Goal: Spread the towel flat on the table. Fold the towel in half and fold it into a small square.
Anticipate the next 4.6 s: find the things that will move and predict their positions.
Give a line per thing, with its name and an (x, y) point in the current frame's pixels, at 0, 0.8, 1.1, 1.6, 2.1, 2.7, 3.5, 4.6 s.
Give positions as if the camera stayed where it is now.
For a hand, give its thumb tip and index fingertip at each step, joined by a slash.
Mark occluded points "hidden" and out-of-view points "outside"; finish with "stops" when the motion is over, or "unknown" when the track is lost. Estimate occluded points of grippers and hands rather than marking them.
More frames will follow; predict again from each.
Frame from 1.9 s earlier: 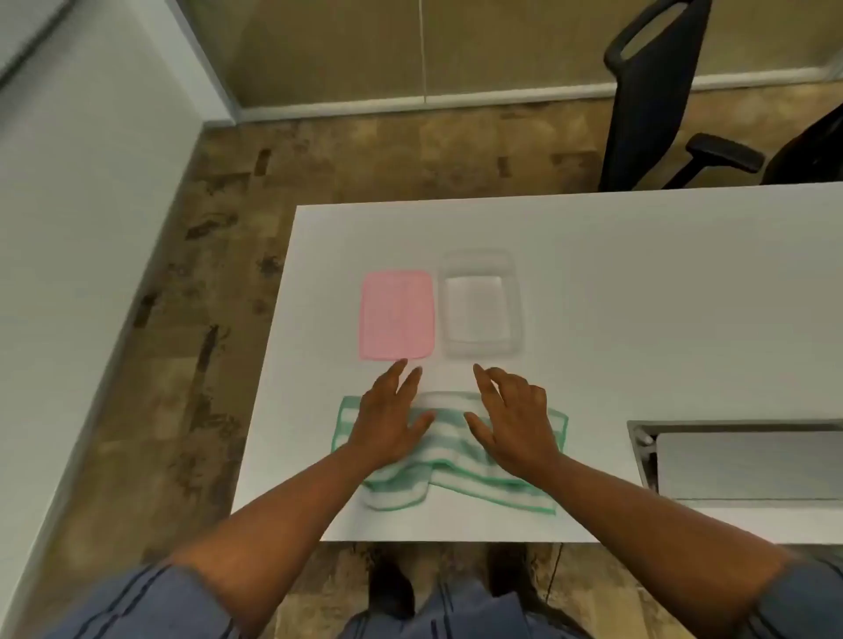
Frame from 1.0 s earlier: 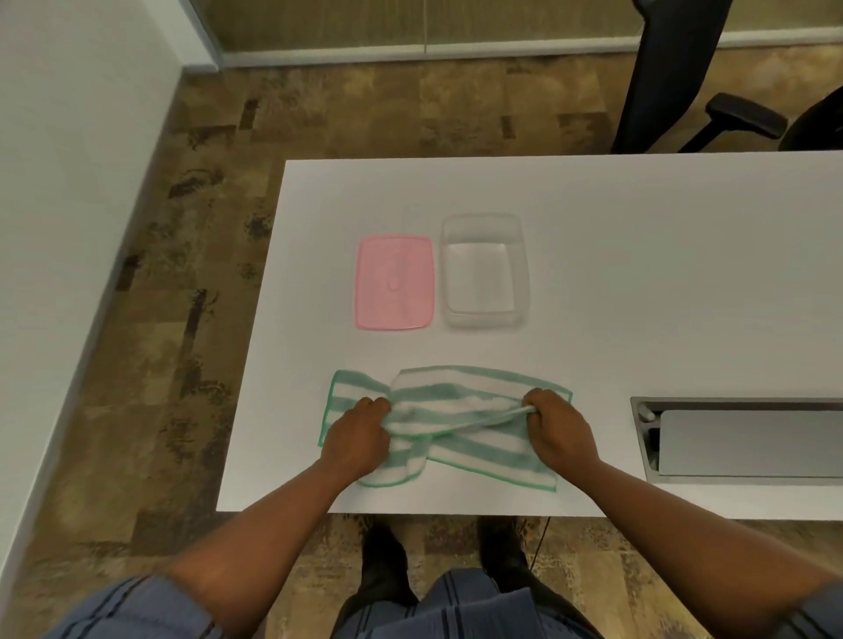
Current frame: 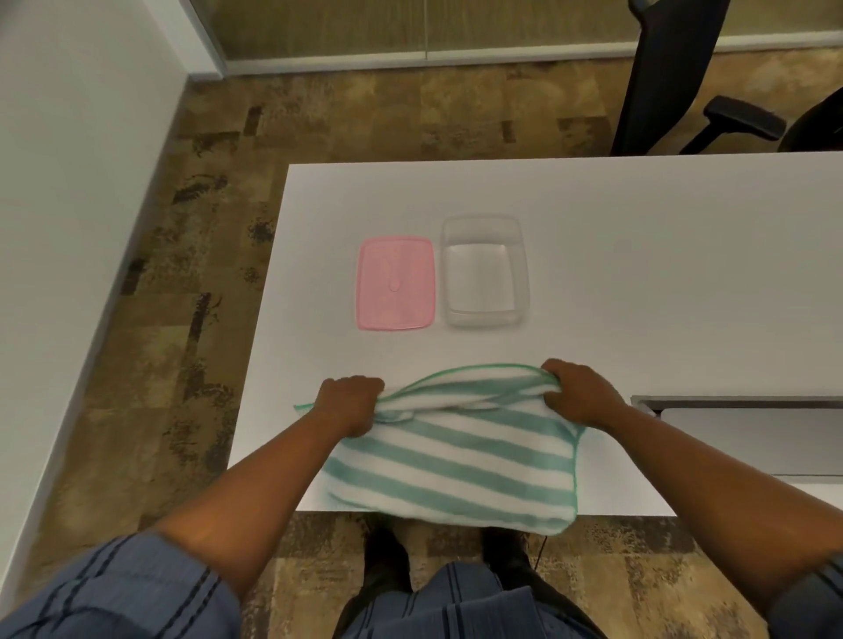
green and white striped towel: (454, 445) (454, 434) stops
left hand: (361, 409)/(375, 397) (402, 495)/(382, 405) (405, 469)/(357, 399) (393, 469)/(373, 377) (358, 370)/(353, 342) (328, 413)/(302, 384) (326, 430)/(309, 455) (348, 369)/(348, 336)
right hand: (549, 399)/(542, 382) (519, 461)/(535, 391) (518, 450)/(538, 385) (514, 444)/(536, 374) (551, 376)/(566, 333) (521, 395)/(535, 369) (491, 427)/(508, 389) (557, 366)/(563, 341)

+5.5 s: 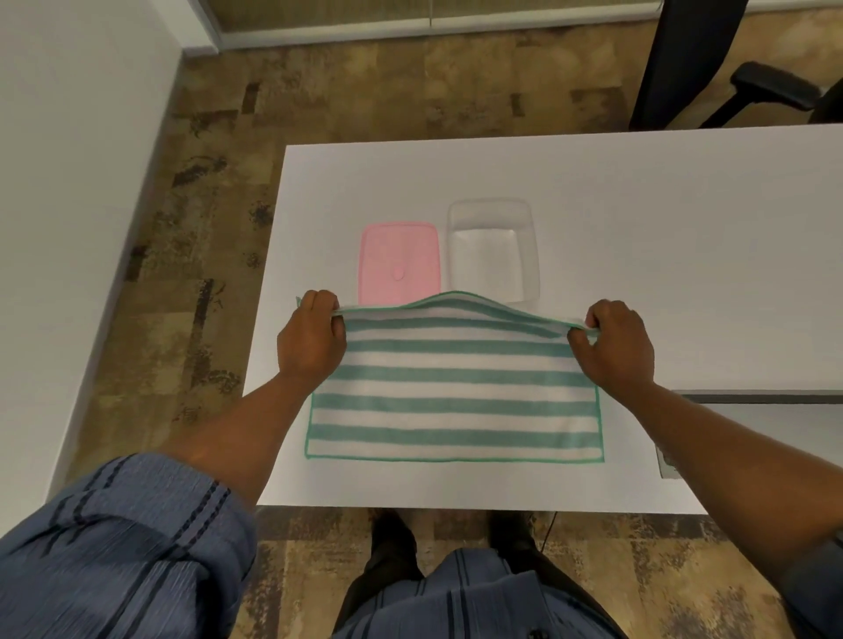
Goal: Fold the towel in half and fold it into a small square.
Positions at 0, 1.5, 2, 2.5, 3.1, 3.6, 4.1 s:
green and white striped towel: (456, 379) (455, 414) (456, 412) (454, 412) (453, 412) (468, 412) (504, 411)
left hand: (332, 318)/(332, 315) (367, 439)/(354, 415) (447, 423)/(436, 375) (401, 423)/(373, 377) (324, 381)/(295, 384) (375, 375)/(377, 369) (479, 359)/(475, 346)
right hand: (579, 332)/(592, 331) (560, 436)/(568, 429) (491, 406)/(499, 367) (521, 401)/(547, 364) (473, 392)/(475, 366) (442, 391)/(439, 392) (521, 388)/(505, 387)

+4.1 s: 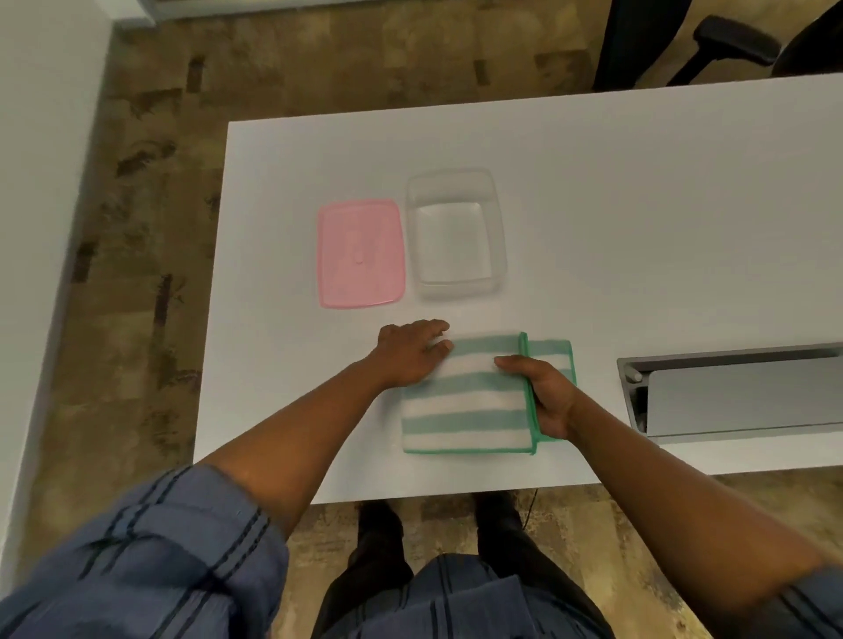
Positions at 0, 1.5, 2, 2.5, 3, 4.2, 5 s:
green and white striped towel: (477, 393) (502, 395) (456, 389) (443, 386) (438, 389) (454, 387) (483, 383)
left hand: (448, 341)/(444, 327) (496, 413)/(487, 360) (444, 411)/(435, 357) (386, 377)/(354, 362) (389, 387)/(375, 370) (422, 393)/(388, 336) (491, 374)/(485, 336)
right hand: (492, 369)/(477, 367) (528, 386)/(546, 346) (477, 384)/(496, 343) (430, 385)/(449, 337) (435, 384)/(440, 353) (471, 383)/(476, 373) (498, 364)/(493, 364)

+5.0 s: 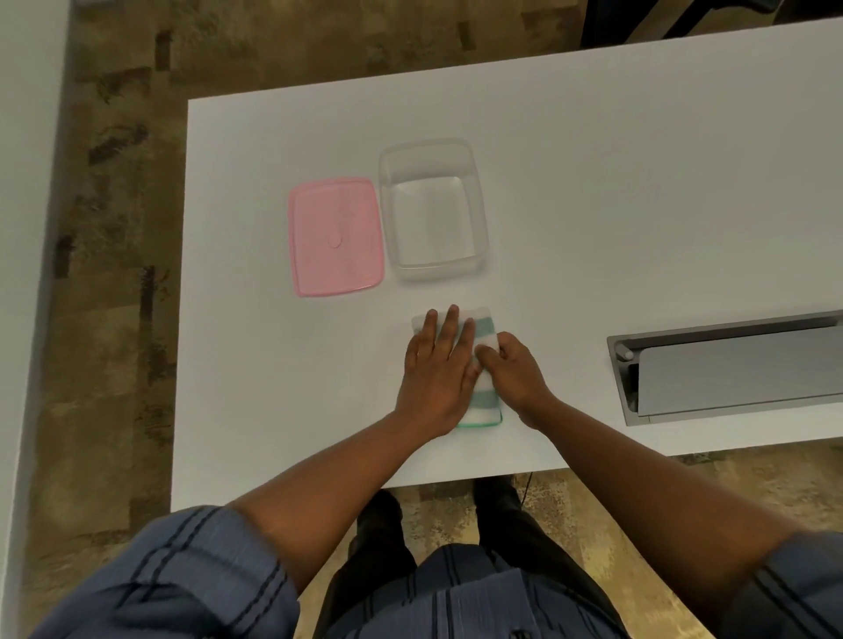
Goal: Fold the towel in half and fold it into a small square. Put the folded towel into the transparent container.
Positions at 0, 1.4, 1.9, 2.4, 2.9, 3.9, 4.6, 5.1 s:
green and white striped towel: (465, 369) (462, 375) (452, 378) (448, 336) (434, 184) (433, 215) stops
left hand: (473, 359)/(466, 319) (454, 370)/(445, 316) (445, 348)/(427, 349) (439, 315)/(450, 292) (415, 148)/(386, 128) (436, 236)/(427, 188) (361, 210)/(359, 196) (374, 245)/(372, 245)
right hand: (481, 348)/(476, 348) (459, 359)/(481, 314) (463, 366)/(486, 327) (478, 301)/(475, 290) (468, 156)/(467, 160) (435, 237)/(448, 206) (440, 234)/(448, 201) (461, 214)/(465, 173)

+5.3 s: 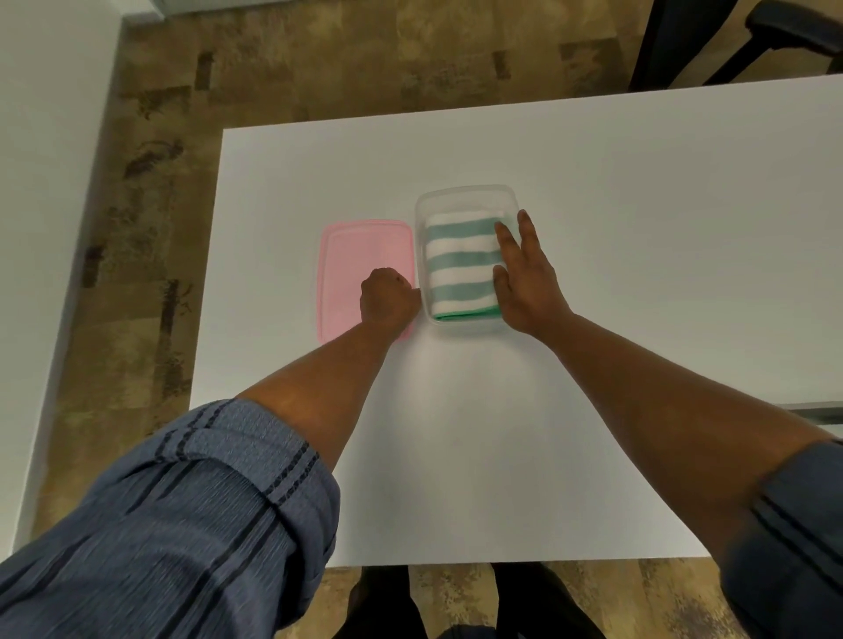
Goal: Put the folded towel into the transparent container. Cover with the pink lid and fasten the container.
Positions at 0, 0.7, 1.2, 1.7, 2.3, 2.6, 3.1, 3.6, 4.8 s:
pink plastic lid: (366, 281) (362, 210) (454, 208) (470, 249) (472, 251) (474, 252) (473, 258) stops
left hand: (406, 299)/(409, 299) (371, 213)/(347, 213) (420, 201)/(395, 176) (417, 239)/(435, 243) (418, 238)/(418, 232) (423, 182)/(419, 190) (417, 191)/(424, 201) (419, 188)/(421, 201) (423, 255)/(423, 238)
right hand: (501, 267)/(505, 225) (505, 255)/(520, 215) (537, 195)/(514, 202) (522, 232)/(526, 229) (523, 235)/(520, 246) (518, 196)/(530, 189) (513, 185)/(509, 201) (512, 190)/(511, 199) (517, 247)/(498, 249)

